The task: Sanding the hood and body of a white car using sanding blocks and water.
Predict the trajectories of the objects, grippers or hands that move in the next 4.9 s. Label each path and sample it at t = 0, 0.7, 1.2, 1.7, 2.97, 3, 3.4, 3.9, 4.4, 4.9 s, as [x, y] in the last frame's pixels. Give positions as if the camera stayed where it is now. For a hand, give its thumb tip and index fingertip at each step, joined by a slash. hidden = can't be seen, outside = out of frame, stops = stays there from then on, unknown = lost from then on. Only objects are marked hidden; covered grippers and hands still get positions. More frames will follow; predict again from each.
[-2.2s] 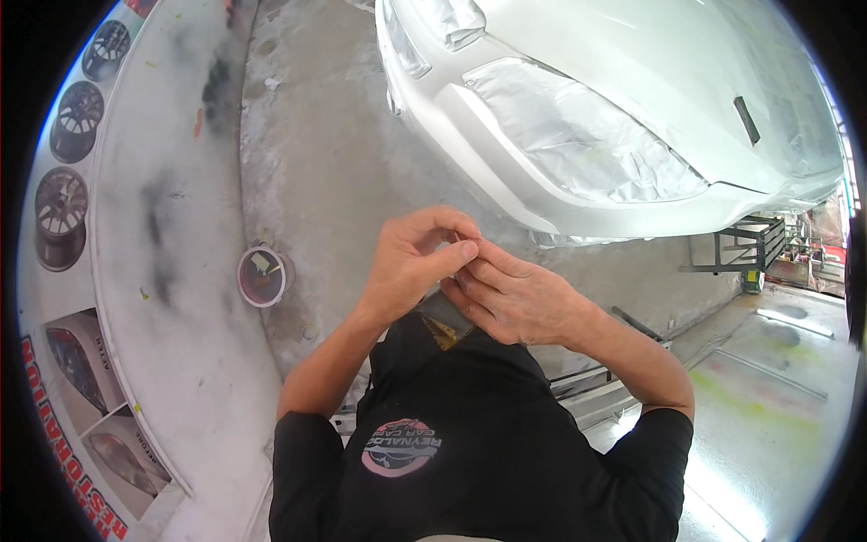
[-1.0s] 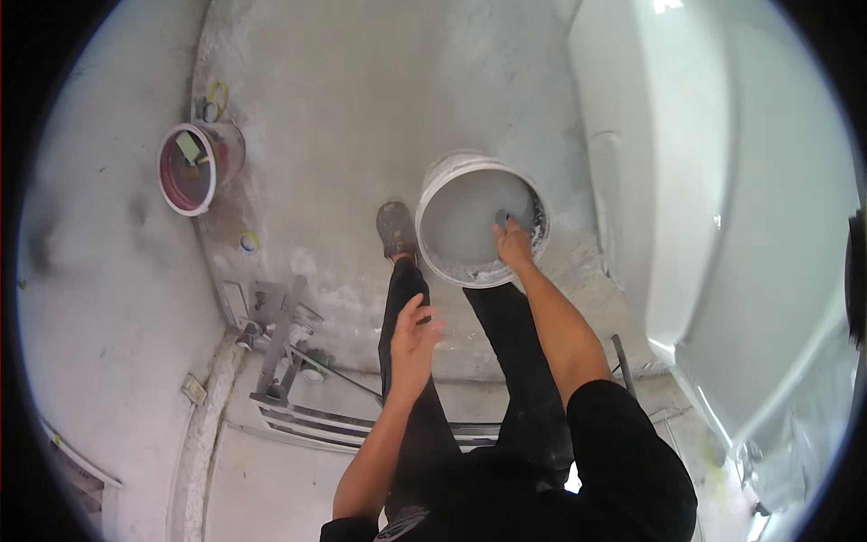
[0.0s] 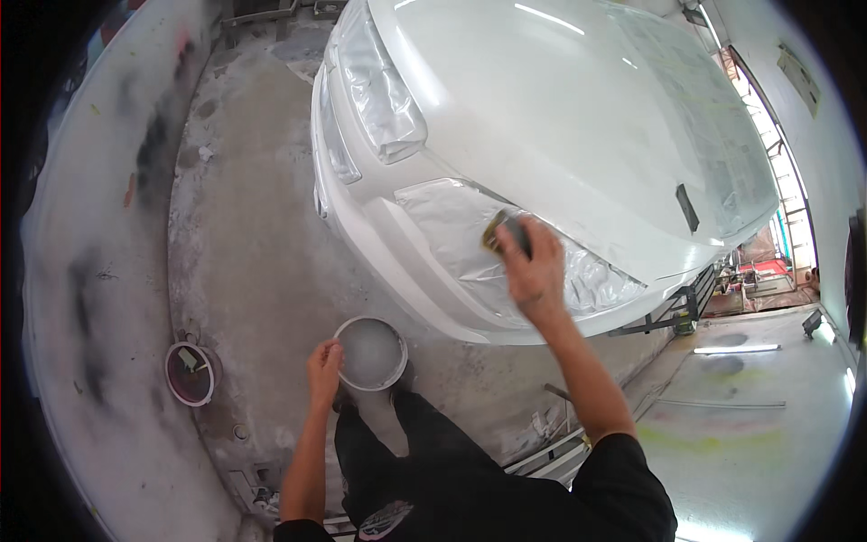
sanding block wrapped in dark gray sandpaper: [512, 236] [542, 195] [538, 187] [512, 168] [466, 147] [457, 138] [456, 134] [466, 139] [490, 152] [499, 154]
left hand: [339, 348]/[342, 343] [358, 355]/[361, 348] [357, 356]/[361, 351] [328, 358]/[331, 353] [321, 434]/[324, 434] [323, 434]/[326, 434] [325, 447]/[328, 447] [323, 439]/[327, 440] [318, 431]/[322, 431] [316, 436]/[320, 436]
right hand: [509, 256]/[498, 232] [523, 196]/[513, 177] [518, 192]/[506, 170] [491, 177]/[483, 160] [474, 171]/[457, 154] [463, 162]/[444, 145] [458, 162]/[435, 143] [471, 165]/[447, 148] [487, 168]/[471, 151] [479, 161]/[465, 142]

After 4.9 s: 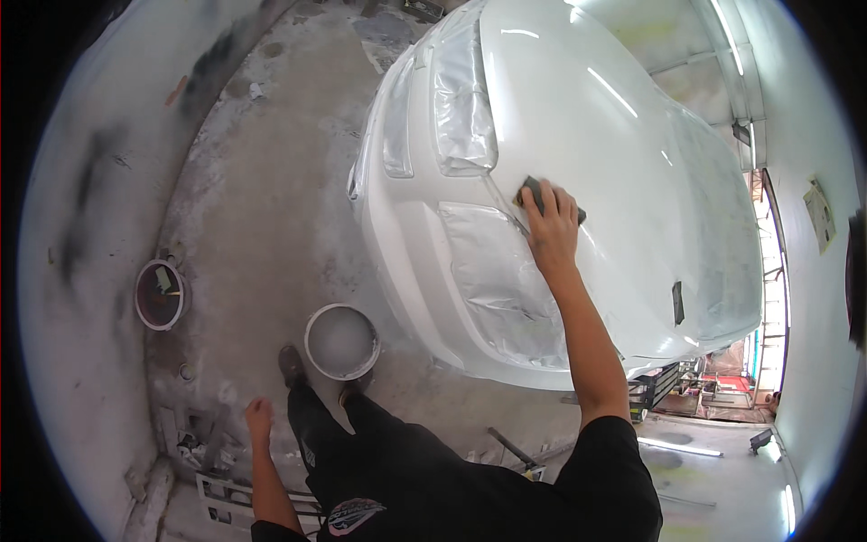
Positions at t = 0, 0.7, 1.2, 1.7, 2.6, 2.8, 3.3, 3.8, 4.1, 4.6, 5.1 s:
sanding block wrapped in dark gray sandpaper: [550, 202] [521, 104] [527, 133] [533, 156] [531, 135] [517, 96] [531, 121] [527, 80] [533, 131] [541, 120] [542, 152]
left hand: [266, 402]/[269, 403] [265, 415]/[267, 414] [256, 413]/[259, 413] [254, 408]/[257, 408] [250, 406]/[253, 407] [253, 407]/[256, 406] [255, 417]/[259, 419] [261, 412]/[264, 414] [266, 409]/[268, 411] [262, 402]/[264, 404] [268, 400]/[270, 402]
right hand: [530, 200]/[526, 180] [512, 124]/[499, 108] [517, 148]/[506, 137] [520, 164]/[505, 147] [516, 138]/[507, 126] [516, 117]/[499, 102] [522, 130]/[504, 119] [518, 101]/[502, 90] [522, 138]/[508, 124] [516, 138]/[507, 121] [530, 177]/[522, 155]

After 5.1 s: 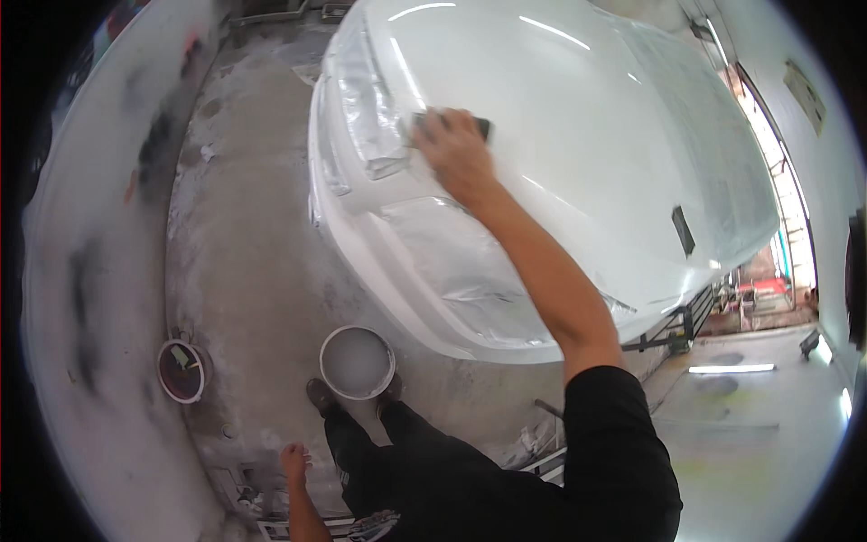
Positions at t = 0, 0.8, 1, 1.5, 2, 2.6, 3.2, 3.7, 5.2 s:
sanding block wrapped in dark gray sandpaper: [450, 127] [550, 218] [465, 149] [528, 192] [553, 210] [603, 258] [547, 214] [524, 205] [467, 192]
left hand: [300, 444]/[303, 444] [311, 454]/[312, 454] [319, 447]/[322, 447] [316, 447]/[319, 448] [324, 449]/[327, 448] [321, 442]/[323, 442] [322, 450]/[324, 451] [324, 442]/[326, 441] [311, 471]/[315, 470]
right hand: [448, 158]/[428, 139] [526, 225]/[518, 208] [463, 177]/[443, 163] [527, 221]/[514, 200] [545, 232]/[536, 214] [581, 261]/[578, 248] [533, 238]/[521, 220] [515, 231]/[503, 213] [457, 198]/[434, 184]

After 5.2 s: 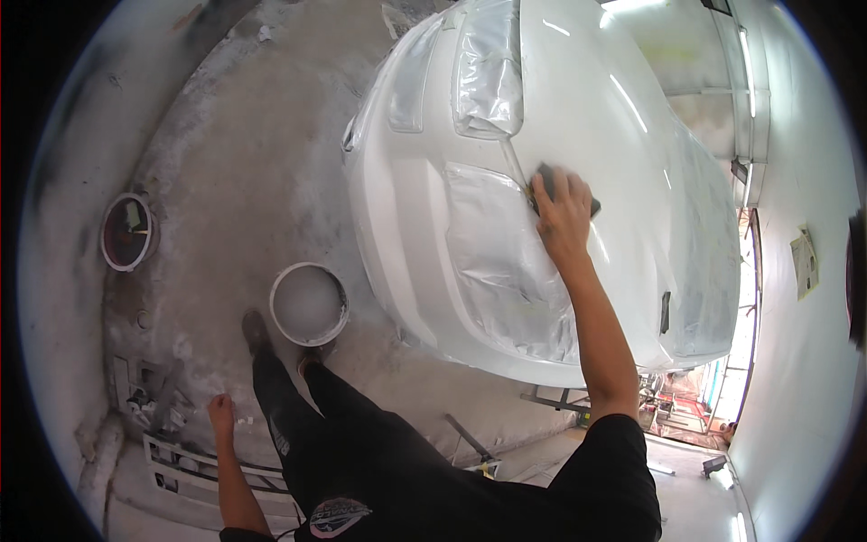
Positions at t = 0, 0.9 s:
sanding block wrapped in dark gray sandpaper: [564, 192] [612, 247]
left hand: [233, 390]/[236, 390] [240, 365]/[239, 363]
right hand: [550, 193]/[541, 169] [591, 249]/[595, 230]

